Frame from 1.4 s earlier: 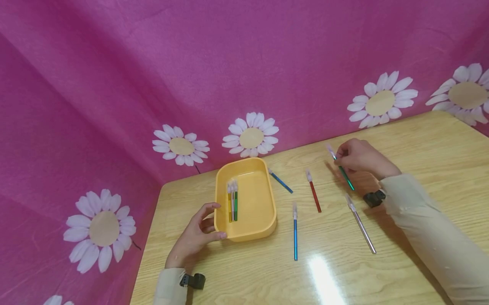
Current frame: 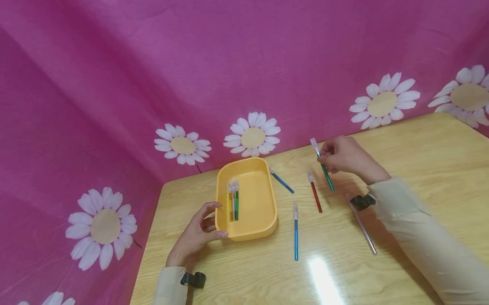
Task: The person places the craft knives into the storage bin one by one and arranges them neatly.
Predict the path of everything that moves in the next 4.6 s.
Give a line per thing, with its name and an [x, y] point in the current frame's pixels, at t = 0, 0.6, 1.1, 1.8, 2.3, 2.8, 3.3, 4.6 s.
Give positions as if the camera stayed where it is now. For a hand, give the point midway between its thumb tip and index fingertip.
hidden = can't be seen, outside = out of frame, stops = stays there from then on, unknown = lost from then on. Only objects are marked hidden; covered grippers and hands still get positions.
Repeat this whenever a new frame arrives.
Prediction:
green craft knife: [323, 164] [292, 165] [250, 166] [235, 189] [241, 197] stops
right hand: [319, 160] [290, 160] [251, 161] [239, 179] [245, 186] [246, 187] [245, 189] [245, 160]

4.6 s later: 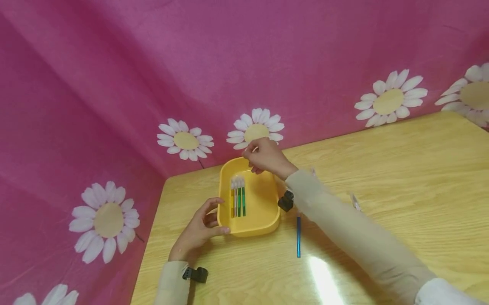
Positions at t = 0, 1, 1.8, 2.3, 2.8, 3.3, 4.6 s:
silver craft knife: [365, 222] [365, 222] [365, 222] [366, 224] [373, 219] [370, 210] [352, 192]
right hand: [248, 157] [320, 172] [350, 197] [358, 211] [359, 210] [358, 202] [344, 187]

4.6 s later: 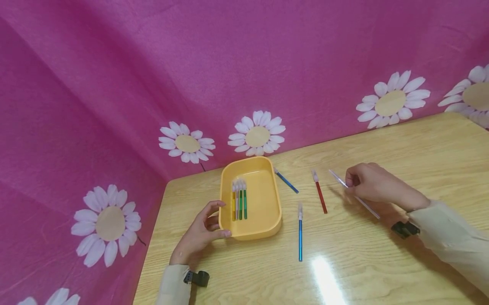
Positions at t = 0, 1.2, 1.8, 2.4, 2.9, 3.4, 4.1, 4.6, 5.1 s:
silver craft knife: [355, 194] [324, 186] [273, 177] [241, 179] [247, 193] [248, 198] stops
right hand: [346, 189] [317, 181] [271, 170] [243, 173] [249, 184] [251, 185] [252, 188] [253, 187] [251, 183]

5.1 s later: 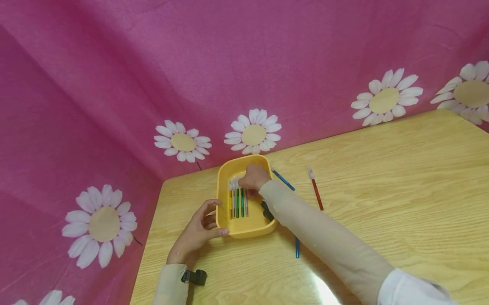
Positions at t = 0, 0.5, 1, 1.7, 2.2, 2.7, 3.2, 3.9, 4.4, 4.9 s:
right hand: [248, 182] [244, 174] [235, 168] [256, 152] [281, 152] [298, 160] [310, 171] [313, 181] stops

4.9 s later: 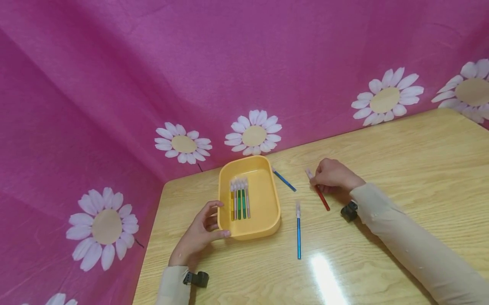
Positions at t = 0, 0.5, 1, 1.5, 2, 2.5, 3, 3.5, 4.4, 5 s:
red craft knife: [319, 190] [319, 187] [318, 183] [315, 179] [312, 177] [310, 174] [305, 172] [299, 168] [254, 166] [242, 179]
right hand: [315, 185] [316, 181] [314, 178] [311, 175] [309, 172] [307, 171] [304, 167] [296, 164] [255, 164] [243, 174]

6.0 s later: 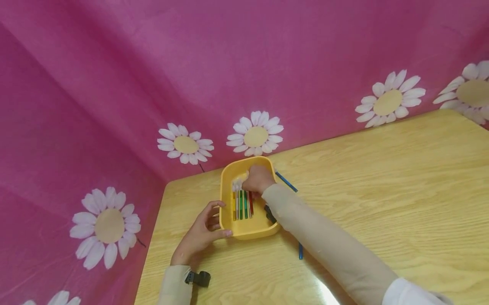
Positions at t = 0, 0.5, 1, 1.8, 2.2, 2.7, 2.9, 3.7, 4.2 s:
right hand: [250, 184] [251, 186] [252, 189] [252, 189] [252, 189] [250, 185] [247, 182] [266, 158] [294, 185]

